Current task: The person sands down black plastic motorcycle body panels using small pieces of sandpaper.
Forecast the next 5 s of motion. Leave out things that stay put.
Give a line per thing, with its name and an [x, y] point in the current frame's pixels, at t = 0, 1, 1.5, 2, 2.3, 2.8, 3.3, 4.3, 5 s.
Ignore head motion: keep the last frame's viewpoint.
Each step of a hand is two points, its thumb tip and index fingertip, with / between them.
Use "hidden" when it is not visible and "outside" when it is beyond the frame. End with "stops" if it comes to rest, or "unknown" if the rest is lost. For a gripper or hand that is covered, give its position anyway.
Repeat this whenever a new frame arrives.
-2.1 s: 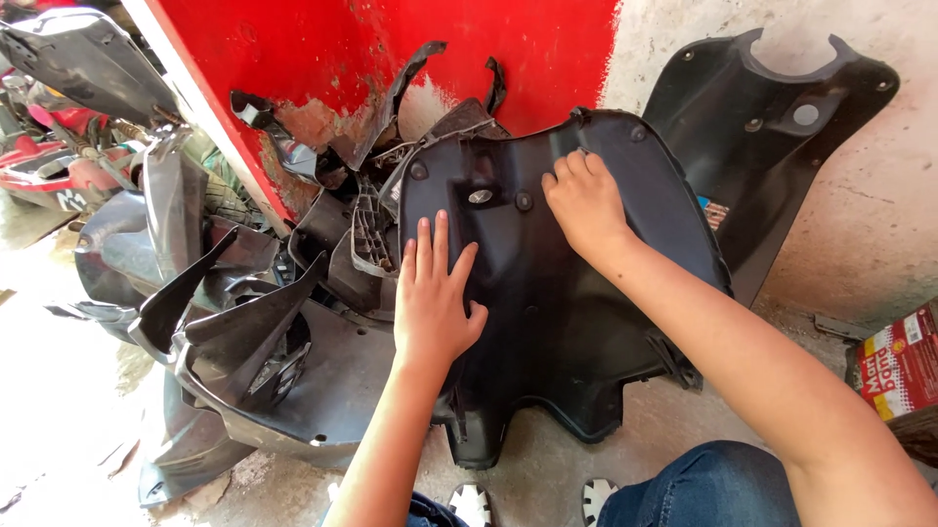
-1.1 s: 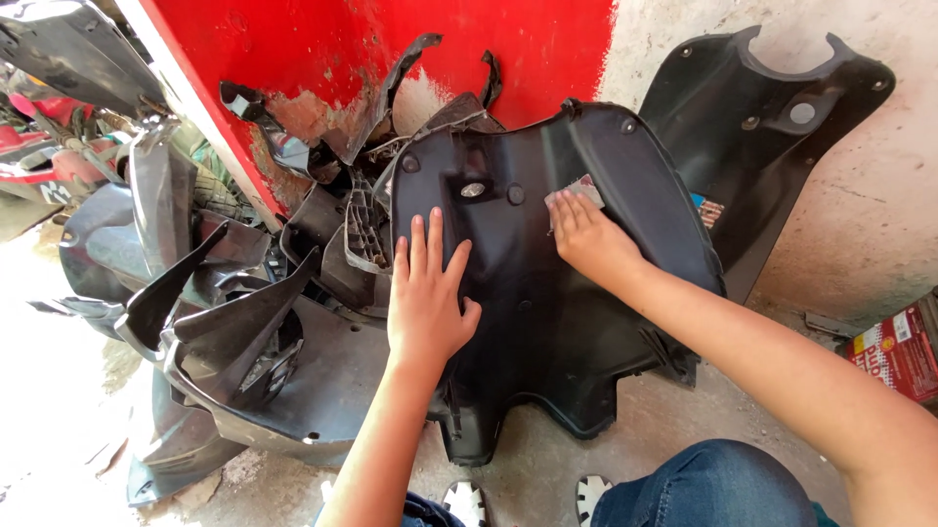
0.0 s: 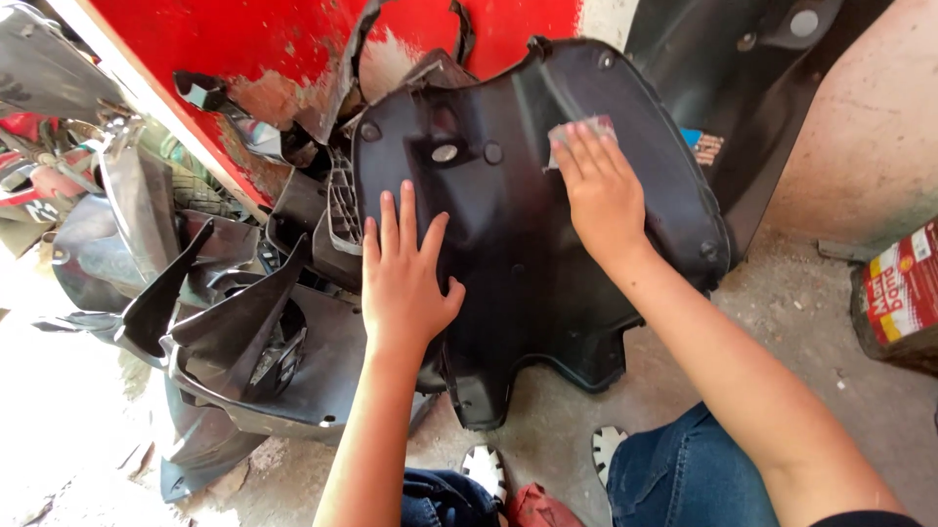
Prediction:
small piece of sandpaper: [580, 139] [601, 135] [574, 201] [614, 175] [623, 189] [606, 249] [634, 232] [616, 190] [607, 203]
left hand: [452, 283]/[440, 211] [451, 278]/[445, 214] [449, 278]/[444, 214] [446, 276]/[441, 214] [444, 277]/[438, 214] [442, 276]/[436, 213] [439, 274]/[432, 213] [449, 276]/[435, 216] [459, 187]/[433, 106]
right hand: [570, 185]/[556, 153] [576, 182]/[573, 150] [574, 228]/[566, 200] [593, 214]/[588, 187] [604, 232]/[598, 206] [614, 267]/[602, 237] [622, 265]/[615, 243] [602, 229]/[595, 210] [600, 245]/[590, 216]

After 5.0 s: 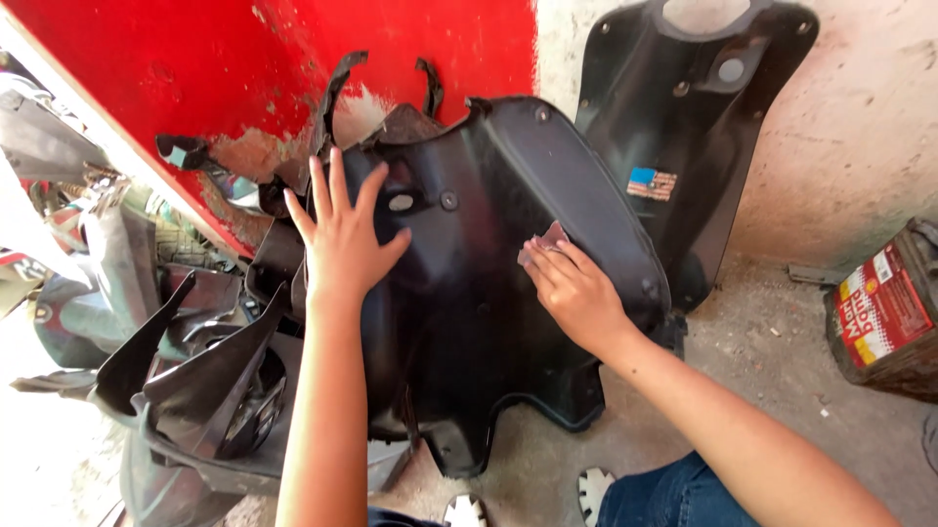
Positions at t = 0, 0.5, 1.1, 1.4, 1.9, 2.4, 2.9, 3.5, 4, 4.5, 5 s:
small piece of sandpaper: [544, 244] [529, 245] [518, 258] [525, 247] [515, 249] [537, 214] [505, 263] [485, 248] [479, 263] [532, 222] [522, 266]
left hand: [403, 236]/[370, 164] [394, 260]/[369, 181] [392, 257]/[364, 184] [391, 257]/[367, 184] [385, 254]/[378, 216] [385, 252]/[372, 219] [392, 255]/[374, 222] [392, 264]/[377, 219] [396, 270]/[380, 220] stops
right hand: [542, 284]/[529, 257] [536, 274]/[522, 251] [528, 271]/[520, 247] [530, 275]/[519, 251] [523, 280]/[514, 256] [531, 256]/[521, 229] [518, 276]/[507, 249] [493, 278]/[482, 255] [494, 297]/[484, 276] [525, 265]/[517, 241] [542, 273]/[533, 256]

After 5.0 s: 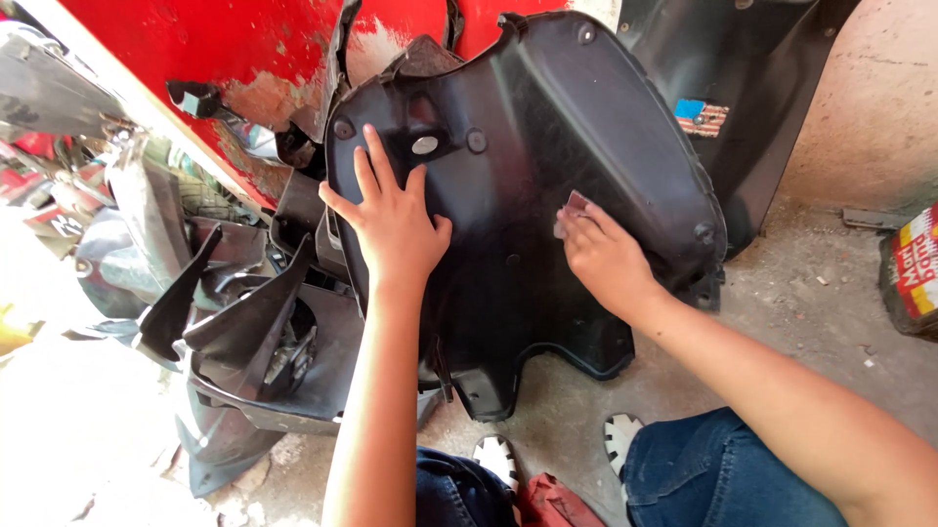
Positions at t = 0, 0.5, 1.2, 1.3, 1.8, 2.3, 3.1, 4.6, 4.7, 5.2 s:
small piece of sandpaper: [572, 212] [594, 150] [586, 127] [562, 154] [567, 121] [551, 109] [557, 80] [595, 124] [600, 113] [607, 139]
left hand: [435, 220]/[415, 171] [434, 221]/[413, 173] [437, 224]/[420, 175] [437, 224]/[421, 175] [442, 229]/[430, 182] stops
right hand: [594, 220]/[584, 201] [582, 203]/[570, 177] [566, 172]/[561, 152] [564, 184]/[560, 162] [558, 170]/[549, 147] [547, 141]/[543, 121] [537, 135]/[530, 111] [571, 152]/[589, 104] [573, 151]/[589, 109] [594, 166]/[606, 124]

